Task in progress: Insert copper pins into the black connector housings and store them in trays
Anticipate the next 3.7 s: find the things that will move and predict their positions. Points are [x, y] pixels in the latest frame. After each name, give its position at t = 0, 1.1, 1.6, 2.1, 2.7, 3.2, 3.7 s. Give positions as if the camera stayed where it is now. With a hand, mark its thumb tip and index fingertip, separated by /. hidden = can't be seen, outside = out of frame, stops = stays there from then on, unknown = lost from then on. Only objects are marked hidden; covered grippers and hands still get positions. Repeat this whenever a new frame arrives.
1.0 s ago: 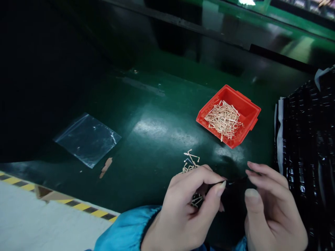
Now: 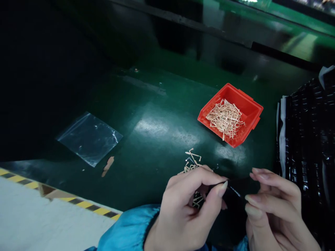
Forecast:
black connector housing: [236, 189] [231, 186] [230, 190] [221, 181] [217, 180] [219, 187] [230, 194]
left hand: [221, 185]/[228, 191] [223, 169]/[220, 177] [212, 169]/[218, 196] [212, 167]/[219, 174] [218, 175]/[220, 175] [217, 181]/[227, 183] [219, 189]/[237, 200]
right hand: [250, 190]/[244, 201] [238, 189]/[252, 180] [238, 192]/[251, 185] [231, 187]/[241, 173] [234, 187]/[225, 184] [232, 189]/[235, 181] [235, 194]/[238, 196]

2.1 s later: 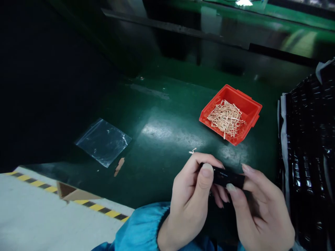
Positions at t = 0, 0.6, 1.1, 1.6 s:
black connector housing: [222, 176] [218, 175] [220, 181] [231, 188]
left hand: [213, 162]/[220, 170] [219, 170]/[221, 171] [219, 176]/[228, 177] [221, 184]/[236, 191]
right hand: [233, 183]/[241, 168] [235, 182]/[225, 177] [234, 185]/[234, 174] [237, 189]/[238, 190]

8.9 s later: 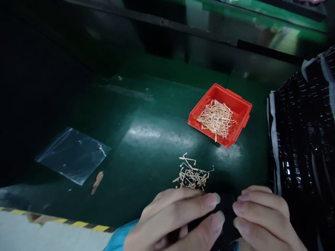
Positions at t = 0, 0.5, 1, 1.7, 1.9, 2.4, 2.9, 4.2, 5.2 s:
black connector housing: hidden [225, 220] [222, 217] [219, 199] [216, 197] [216, 189] [214, 189] [213, 191] [224, 194]

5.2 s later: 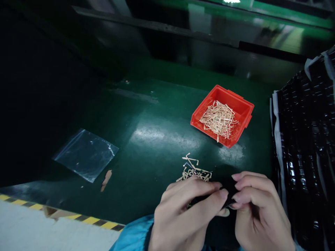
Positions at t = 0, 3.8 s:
left hand: [218, 194]/[230, 197] [173, 188]/[193, 179]
right hand: [238, 189]/[232, 203] [201, 190]/[191, 200]

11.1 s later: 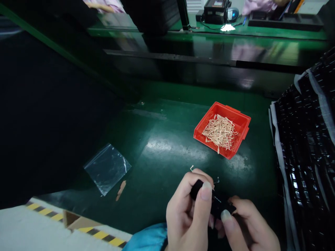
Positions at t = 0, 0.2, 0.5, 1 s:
black connector housing: [214, 200] [213, 200] [220, 196] [219, 196]
left hand: [207, 178]/[213, 197] [206, 178]/[212, 195] [230, 186]/[221, 192] [211, 177]/[215, 199]

